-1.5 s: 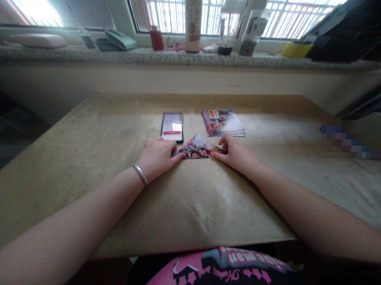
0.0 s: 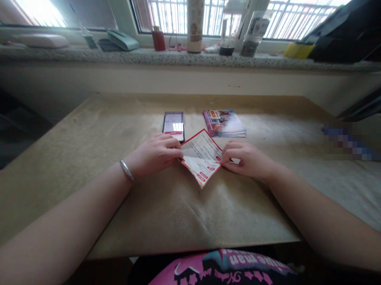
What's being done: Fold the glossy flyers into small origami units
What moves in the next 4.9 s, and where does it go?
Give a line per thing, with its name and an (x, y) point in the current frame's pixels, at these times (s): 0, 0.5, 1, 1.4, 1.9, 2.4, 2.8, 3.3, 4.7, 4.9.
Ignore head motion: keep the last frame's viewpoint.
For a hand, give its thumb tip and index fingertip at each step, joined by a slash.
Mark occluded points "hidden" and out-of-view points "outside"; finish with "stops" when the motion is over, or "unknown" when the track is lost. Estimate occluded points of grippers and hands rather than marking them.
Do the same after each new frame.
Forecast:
red-bordered glossy flyer sheet: (202, 157) (199, 152) (199, 151) (198, 148) (194, 147) (194, 149) (194, 146) (195, 147) (196, 143) (195, 143)
left hand: (179, 158)/(181, 160) (186, 166)/(186, 160) (190, 170)/(185, 167) (197, 173)/(194, 170) (191, 165)/(189, 169) (190, 158)/(190, 151) (187, 159)/(188, 153) (183, 157)/(186, 159) (189, 162)/(188, 157) (188, 162)/(187, 157)
right hand: (224, 163)/(222, 167) (220, 163)/(217, 166) (219, 163)/(217, 166) (218, 161)/(219, 164) (212, 164)/(210, 168) (213, 165)/(210, 167) (212, 160)/(209, 158) (211, 162)/(206, 160) (213, 159)/(204, 156) (212, 158)/(204, 155)

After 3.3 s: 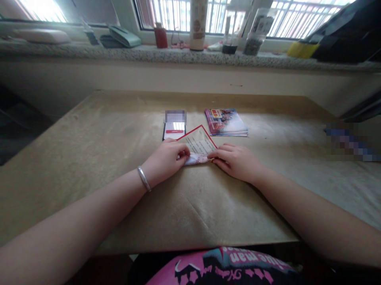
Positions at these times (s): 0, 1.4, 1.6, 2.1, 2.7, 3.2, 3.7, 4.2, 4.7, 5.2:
left hand: (186, 156)/(188, 158) (191, 161)/(190, 156) (190, 161)/(190, 155) (193, 162)/(197, 152) (196, 162)/(195, 155) (200, 166)/(204, 154) (202, 166)/(204, 154) (202, 167)/(208, 155) stops
right hand: (214, 161)/(209, 159) (215, 158)/(207, 155) (215, 157)/(207, 154) (215, 156)/(208, 154) (215, 156)/(208, 155) (218, 155)/(215, 157) (219, 155)/(215, 157) (225, 151)/(218, 151) (221, 159)/(214, 158) (229, 158)/(223, 158)

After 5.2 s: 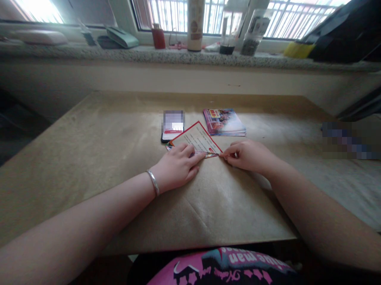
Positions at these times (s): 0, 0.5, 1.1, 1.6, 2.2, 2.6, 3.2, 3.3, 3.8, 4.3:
left hand: (200, 168)/(205, 155) (200, 167)/(205, 155) (199, 169)/(208, 156) (196, 167)/(205, 161) (193, 168)/(201, 160) (184, 167)/(193, 165) (174, 166)/(179, 170) (173, 165)/(178, 170) (168, 164)/(174, 171) (190, 162)/(195, 158)
right hand: (226, 158)/(220, 158) (234, 155)/(228, 156) (217, 160)/(209, 159) (215, 161)/(209, 161) (215, 161)/(209, 161) (216, 161)/(210, 161) (215, 161)/(209, 161) (215, 161)/(209, 162) (216, 161)/(209, 162) (210, 159)/(209, 160)

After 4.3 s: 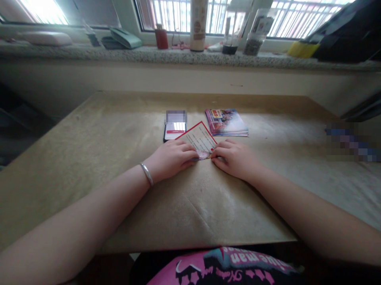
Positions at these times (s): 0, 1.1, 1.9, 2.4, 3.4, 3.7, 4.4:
red-bordered glossy flyer sheet: (197, 142) (200, 145) (201, 146) (202, 147) (205, 149) stops
left hand: (194, 162)/(199, 158) (205, 160)/(200, 161) (200, 158)/(194, 158) (199, 156)/(194, 158) (200, 162)/(194, 162) (197, 161)/(191, 161) (194, 160)/(196, 160)
right hand: (214, 159)/(213, 160) (211, 161)/(210, 163) (223, 158)/(222, 160) (230, 155)/(230, 158) (222, 163)/(222, 164) (226, 162)/(227, 164) (224, 156)/(219, 157)

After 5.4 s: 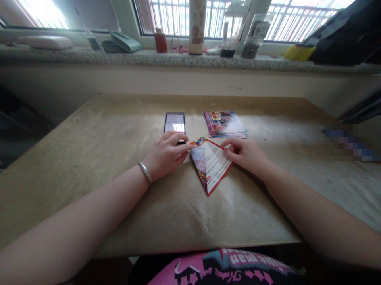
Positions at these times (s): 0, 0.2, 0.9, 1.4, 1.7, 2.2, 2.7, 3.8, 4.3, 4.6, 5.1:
red-bordered glossy flyer sheet: (210, 162) (209, 158) (202, 150) (203, 150) (210, 150) (216, 156) (219, 153) (215, 153) (214, 152) (218, 149) (212, 151)
left hand: (188, 151)/(194, 148) (189, 153)/(195, 149) (196, 167)/(198, 161) (195, 165)/(198, 161) (193, 161)/(199, 161) (194, 169)/(206, 154) (195, 169)/(207, 157) (197, 164)/(205, 161) (200, 166)/(208, 160) (199, 166)/(205, 161) (199, 164)/(203, 162)
right hand: (226, 153)/(221, 150) (227, 148)/(222, 148) (218, 159)/(213, 154) (217, 162)/(215, 163) (223, 163)/(222, 166) (224, 153)/(226, 156) (226, 151)/(230, 152) (213, 157)/(218, 158) (216, 153)/(221, 155) (207, 156)/(210, 157) (210, 155)/(215, 157)

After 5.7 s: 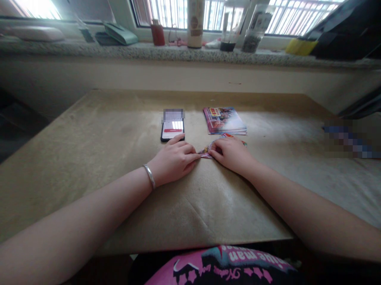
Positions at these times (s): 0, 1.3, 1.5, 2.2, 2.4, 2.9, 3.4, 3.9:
left hand: (197, 162)/(201, 159) (185, 158)/(191, 160) (190, 158)/(197, 156) (191, 162)/(198, 160) (190, 162)/(198, 161) (192, 161)/(199, 159) (184, 159)/(190, 160) (189, 159)/(194, 160)

